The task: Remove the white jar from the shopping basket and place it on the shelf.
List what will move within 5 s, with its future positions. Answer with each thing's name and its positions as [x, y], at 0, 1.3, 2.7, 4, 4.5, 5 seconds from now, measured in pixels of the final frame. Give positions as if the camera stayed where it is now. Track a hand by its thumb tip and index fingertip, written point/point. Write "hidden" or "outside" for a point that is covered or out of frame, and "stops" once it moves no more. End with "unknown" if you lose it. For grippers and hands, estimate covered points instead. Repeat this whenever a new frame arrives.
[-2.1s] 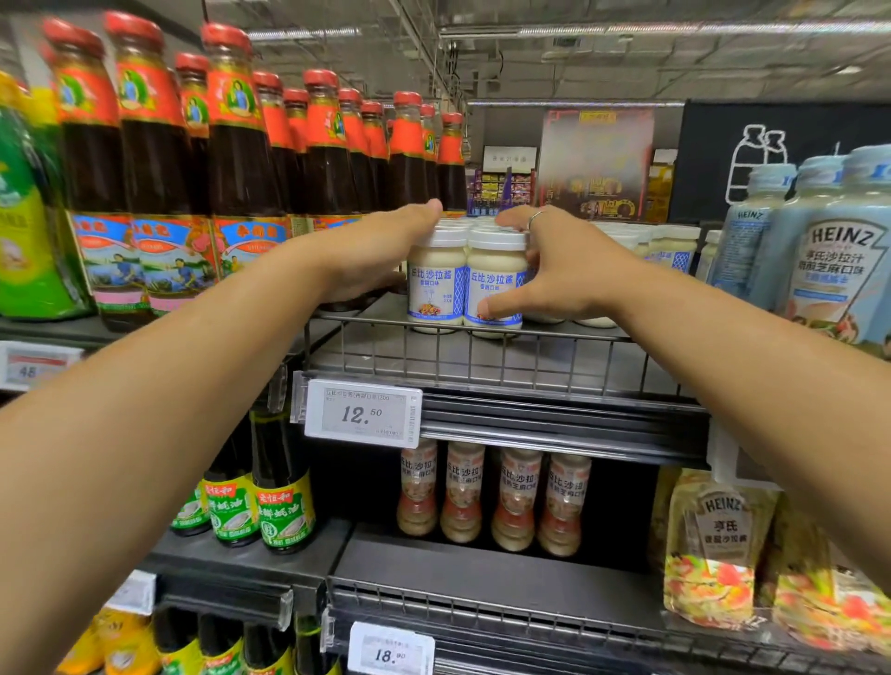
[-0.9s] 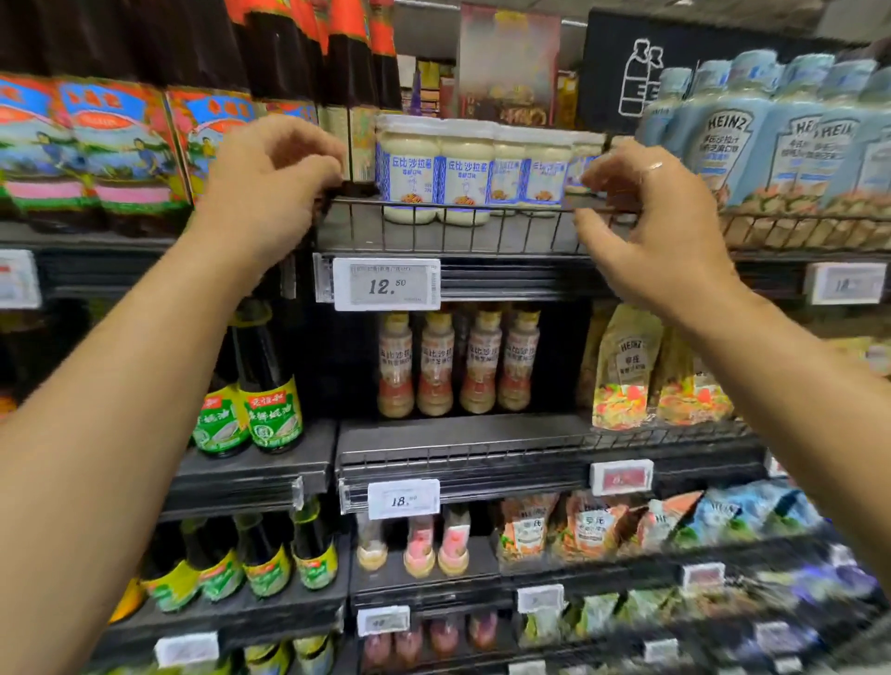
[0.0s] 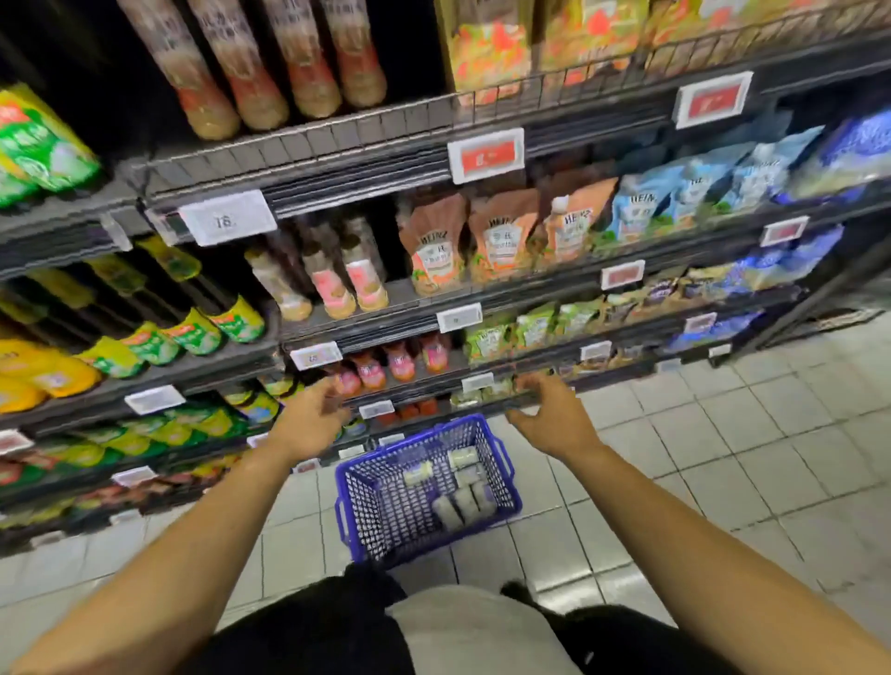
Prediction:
white mayonnaise jar with blue label: [418, 473] [418, 473] [495, 456] outside outside outside
white mayonnaise jar with blue label: [447, 512] hidden [529, 467] outside outside outside
left hand: [338, 419]/[347, 407] [416, 497]/[416, 466] [492, 464]/[491, 453] [271, 63]/[295, 14] outside unknown
right hand: [505, 412]/[516, 390] [431, 516]/[435, 490] [526, 470]/[537, 467] outside outside unknown

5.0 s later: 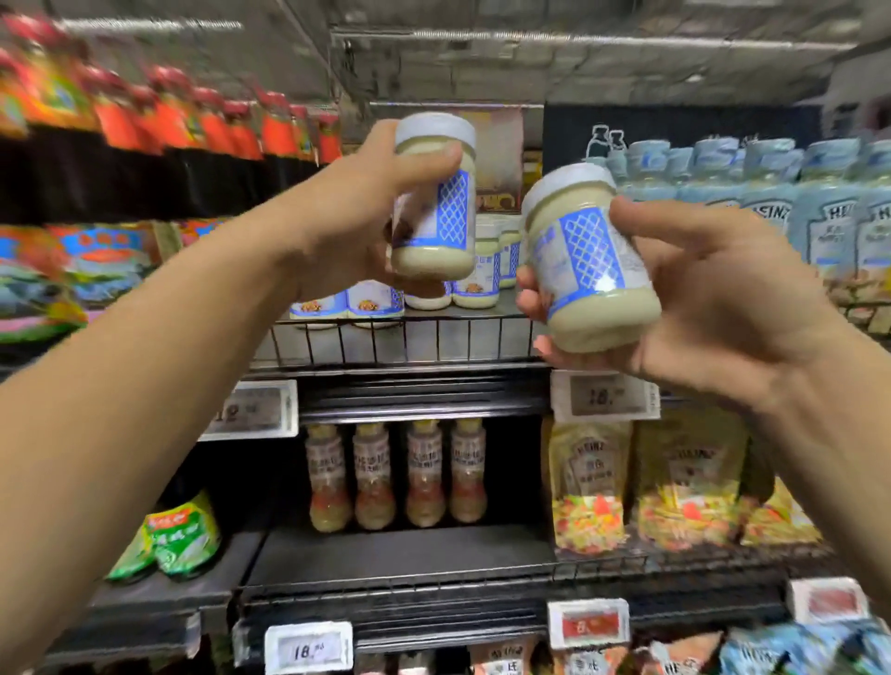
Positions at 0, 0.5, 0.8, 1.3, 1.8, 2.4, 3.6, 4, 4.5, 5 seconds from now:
white mayonnaise jar with blue label: [434, 196] [445, 183] [436, 217] [433, 255] [432, 272] stops
white mayonnaise jar with blue label: [589, 259] [522, 204] [521, 246] [489, 270] stops
left hand: [466, 165]/[453, 165] [479, 179]/[464, 150] [461, 227]/[450, 189] [457, 265]/[446, 224] [457, 280]/[437, 235] [424, 256]/[432, 220] [310, 186]/[331, 225] [306, 190]/[315, 216] [298, 221]/[314, 215] [271, 534]/[287, 506]
right hand: [614, 212]/[535, 238] [492, 175]/[469, 183] [504, 255]/[504, 228] [504, 273]/[472, 242] [486, 285]/[458, 227] [485, 287]/[464, 221] [503, 213]/[473, 221] [505, 217]/[477, 234] [521, 275]/[518, 277] [618, 612]/[621, 586]

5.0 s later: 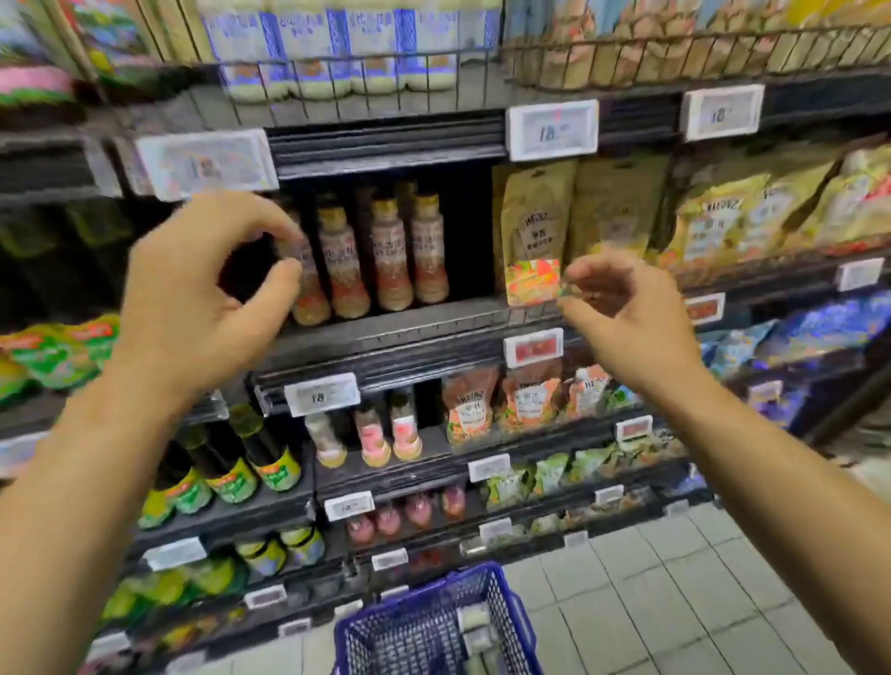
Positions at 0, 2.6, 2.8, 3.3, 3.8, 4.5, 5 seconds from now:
white mayonnaise jar with blue label: hidden outside [466, 673] [520, 588] [538, 451] [452, 270] outside
white mayonnaise jar with blue label: hidden [488, 665] [507, 659] [587, 602] [641, 460] [562, 228] outside
left hand: [288, 259]/[295, 236] outside [466, 661]/[470, 671] [533, 619]/[537, 602] [548, 462]/[552, 441] [451, 275]/[434, 175] outside
right hand: [562, 297]/[564, 281] outside/[488, 655] [499, 674]/[509, 649] [590, 639]/[590, 575] [626, 452]/[594, 425] [598, 244]/[545, 166] outside

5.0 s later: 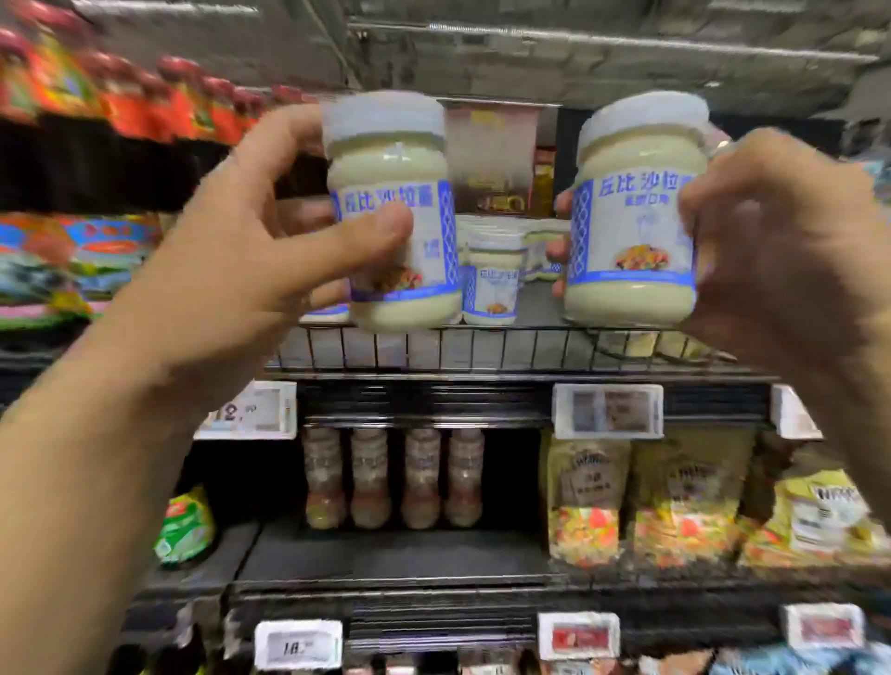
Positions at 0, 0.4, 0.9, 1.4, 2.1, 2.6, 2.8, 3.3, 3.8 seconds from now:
white mayonnaise jar with blue label: [394, 212] [380, 140] [294, 257] [297, 288] stops
white mayonnaise jar with blue label: [636, 210] [552, 135] [403, 261] [366, 298] [360, 293] [360, 291] [362, 289] [351, 288] [332, 295]
left hand: [404, 211]/[378, 125] [403, 153]/[366, 76] [308, 279]/[308, 197] [294, 312]/[304, 240] [285, 268]/[306, 228] [264, 183]/[291, 234] [279, 197]/[316, 259] [272, 196]/[316, 242] [204, 301]/[214, 283]
right hand: [665, 197]/[593, 158] [543, 123]/[549, 81] [407, 250]/[388, 217] [372, 281]/[346, 249] [357, 290]/[356, 221] [357, 240]/[402, 225] [355, 260]/[398, 237] [354, 265]/[403, 243] [466, 326]/[476, 302]

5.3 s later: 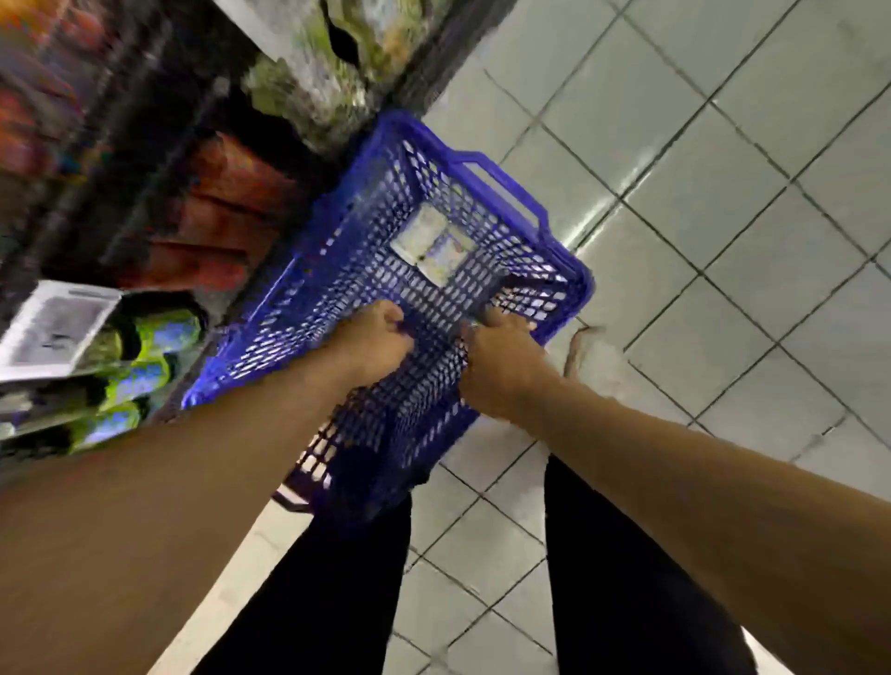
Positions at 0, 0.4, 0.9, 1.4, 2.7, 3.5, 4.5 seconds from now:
white mayonnaise jar with blue label: [419, 232] [419, 232] [434, 240] [410, 289] hidden hidden hidden
white mayonnaise jar with blue label: [445, 256] [445, 256] [459, 272] [472, 287] hidden hidden hidden
left hand: [404, 342]/[403, 327] [412, 255]/[388, 237] [446, 260]/[416, 242] [434, 299]/[399, 271] unknown
right hand: [463, 373]/[456, 326] [444, 294]/[422, 250] [460, 281]/[463, 261] [464, 320]/[469, 289] unknown

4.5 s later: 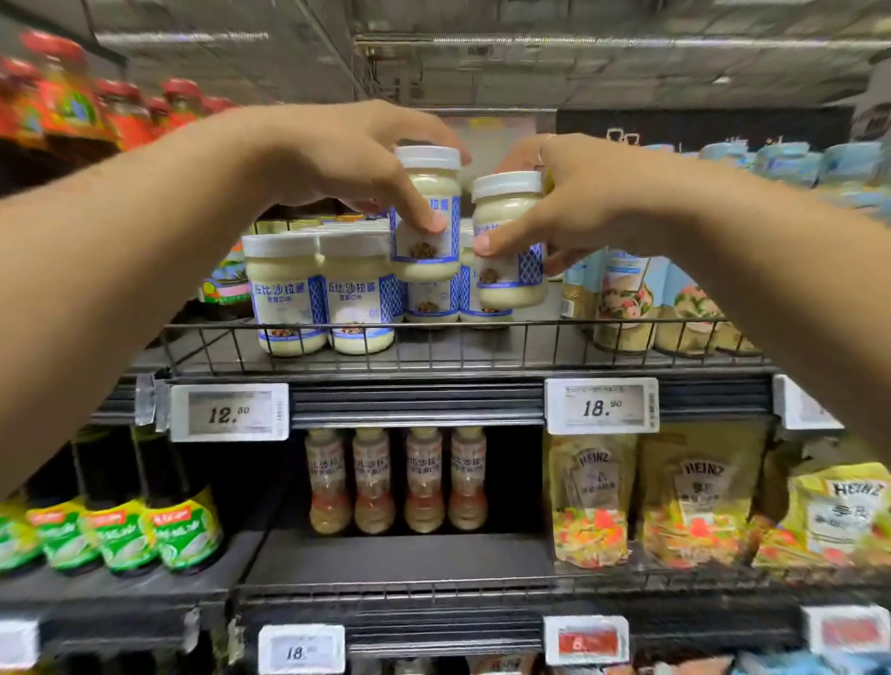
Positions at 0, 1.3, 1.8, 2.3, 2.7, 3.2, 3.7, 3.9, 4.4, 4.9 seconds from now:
white mayonnaise jar with blue label: [426, 213] [428, 291] [423, 311] [423, 311] [423, 311] [423, 311] [423, 311] hidden hidden hidden
white mayonnaise jar with blue label: [510, 239] [491, 290] [487, 308] [487, 308] [487, 308] [487, 308] [487, 308] hidden hidden hidden
yellow Heinz salad dressing pouch: [589, 501] [589, 501] [589, 501] [589, 501] [589, 501] [578, 466] [576, 453] [566, 453] [586, 458] [586, 458]
yellow Heinz salad dressing pouch: [700, 494] [700, 494] [700, 494] [700, 494] [700, 494] [700, 494] [688, 475] [684, 474] [698, 489] [698, 467]
left hand: [442, 245]/[470, 175] [454, 314]/[458, 235] [439, 279]/[449, 219] [542, 437]/[545, 414] [603, 509]/[552, 505] [582, 483]/[547, 467] [559, 437]/[539, 428] [555, 444]/[524, 423] [674, 510]/[622, 484] [709, 487]/[658, 440]
right hand: [468, 253]/[488, 205] [463, 311]/[470, 231] [474, 300]/[487, 225] [642, 404]/[628, 372] [694, 553]/[682, 524] [712, 488]/[712, 440] [680, 478]/[697, 453] [696, 464]/[706, 451] [705, 448]/[681, 416] [711, 450]/[713, 426]

